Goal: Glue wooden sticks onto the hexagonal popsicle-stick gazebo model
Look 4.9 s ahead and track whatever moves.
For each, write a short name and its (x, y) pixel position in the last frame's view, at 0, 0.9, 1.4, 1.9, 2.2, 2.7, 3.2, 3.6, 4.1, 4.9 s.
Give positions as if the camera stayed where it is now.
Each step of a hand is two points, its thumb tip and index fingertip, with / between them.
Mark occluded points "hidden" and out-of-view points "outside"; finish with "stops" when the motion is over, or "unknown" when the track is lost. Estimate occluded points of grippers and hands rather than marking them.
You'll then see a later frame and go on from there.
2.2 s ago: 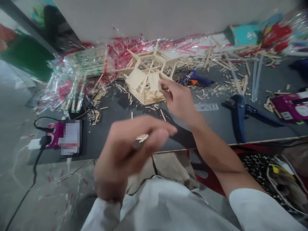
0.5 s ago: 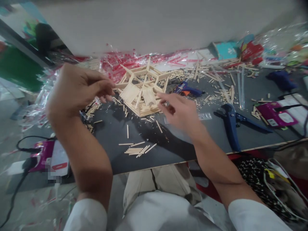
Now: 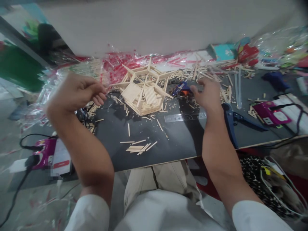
blue hot glue gun: (185, 88) (197, 56) (175, 59) (169, 63) (169, 63) (169, 63) (169, 63) (170, 58) (172, 52) (172, 53)
left hand: (105, 88)/(106, 96) (107, 90)/(106, 96) (110, 86)/(112, 89) (109, 94)/(112, 93) (111, 88)/(112, 89) (111, 95)/(110, 94) (111, 96)/(109, 97) (109, 100)/(107, 100) (109, 97)/(101, 106) (108, 96)/(103, 102)
right hand: (192, 88)/(194, 82) (197, 76)/(201, 65) (183, 74)/(180, 66) (177, 73)/(176, 70) (179, 73)/(176, 69) (179, 73)/(175, 69) (178, 73)/(175, 70) (177, 68)/(173, 66) (180, 63)/(172, 58) (180, 64)/(173, 59)

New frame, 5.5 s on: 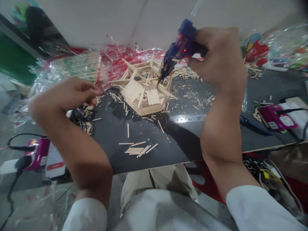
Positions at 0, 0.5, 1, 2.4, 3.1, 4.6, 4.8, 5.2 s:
blue hot glue gun: (182, 46) (207, 56) (188, 86) (192, 91) stops
short wooden stick: (161, 126) (161, 126) (161, 126) (149, 124) (150, 115) (161, 97) (158, 96) (157, 95)
left hand: (102, 94)/(100, 98) (96, 97)/(100, 99) (101, 99)/(96, 107) (102, 100)/(98, 103) (143, 109)/(135, 112) (154, 105)/(155, 89) (155, 97)/(154, 90) (151, 88)/(152, 92)
right hand: (186, 60)/(179, 54) (205, 75)/(203, 63) (189, 94)/(189, 87) (153, 124)/(153, 125) (152, 122)/(158, 118) (162, 100)/(162, 118) (161, 99)/(159, 116) (160, 98)/(159, 115)

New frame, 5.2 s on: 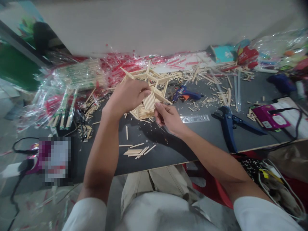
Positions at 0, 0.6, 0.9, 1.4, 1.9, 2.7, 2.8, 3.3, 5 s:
hexagonal wooden stick gazebo model: (146, 92) (146, 92) (146, 92) (146, 92) (146, 92) (145, 94) (143, 95) (137, 98) (138, 95)
left hand: (148, 92)/(149, 95) (154, 91)/(154, 94) (153, 91)/(153, 93) (151, 88)/(150, 92) (130, 72)/(131, 84) (92, 72)/(96, 71) (102, 74)/(104, 78) (117, 87)/(118, 98) (96, 91)/(98, 99)
right hand: (155, 101)/(156, 117) (154, 100)/(160, 116) (156, 98)/(157, 117) (156, 98)/(153, 116) (155, 101)/(155, 119) (159, 106)/(163, 107) (158, 110)/(160, 111) (150, 122)/(143, 118) (153, 109)/(155, 111)

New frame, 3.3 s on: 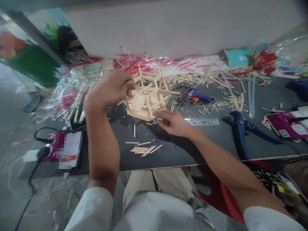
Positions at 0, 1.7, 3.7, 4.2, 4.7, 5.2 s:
clear chopstick wrapper with green print: hidden hidden hidden (106, 98) (123, 100) (147, 109)
long wooden chopstick: hidden hidden hidden (105, 96) (122, 100) (148, 108)
long wooden chopstick: hidden hidden hidden (106, 96) (123, 100) (149, 109)
left hand: (131, 85)/(131, 95) (110, 88)/(111, 96) (113, 103)/(86, 91) (110, 104)/(110, 99) (124, 113)/(128, 112) (132, 120)/(138, 117)
right hand: (158, 121)/(151, 117) (162, 109)/(163, 111) (172, 104)/(169, 106) (186, 95)/(178, 96) (184, 97)/(177, 99) (174, 118)/(174, 108)

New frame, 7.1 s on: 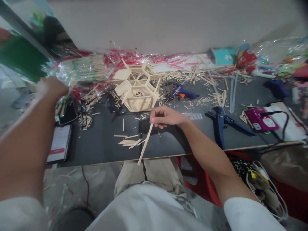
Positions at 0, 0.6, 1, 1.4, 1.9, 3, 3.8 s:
clear chopstick wrapper with green print: hidden hidden hidden (96, 106) (98, 105) (94, 104) (136, 126)
long wooden chopstick: (146, 142) (143, 123) (139, 127) (138, 126) (142, 122) stops
long wooden chopstick: (145, 142) (140, 121) (137, 123) stops
long wooden chopstick: hidden hidden hidden (94, 107) (98, 105) (146, 129) (146, 129)
long wooden chopstick: hidden hidden hidden (97, 106) (99, 106) (93, 103) (140, 125)
right hand: (151, 122)/(153, 123) (160, 108)/(163, 108) (156, 119)/(160, 117) (157, 120)/(159, 120) (158, 116)/(160, 117) (156, 111)/(158, 114) (161, 119)/(169, 116)

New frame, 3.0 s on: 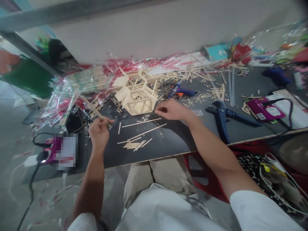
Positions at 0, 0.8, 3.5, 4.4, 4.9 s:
clear chopstick wrapper with green print: (96, 112) (137, 128) hidden hidden hidden
long wooden chopstick: (96, 111) (143, 125) (144, 129) stops
left hand: (106, 121)/(109, 121) (132, 129)/(138, 126) unknown
right hand: (156, 112)/(158, 115) (160, 119)/(168, 115) (160, 121)/(164, 119) (156, 124)/(165, 121) (156, 124)/(165, 120)

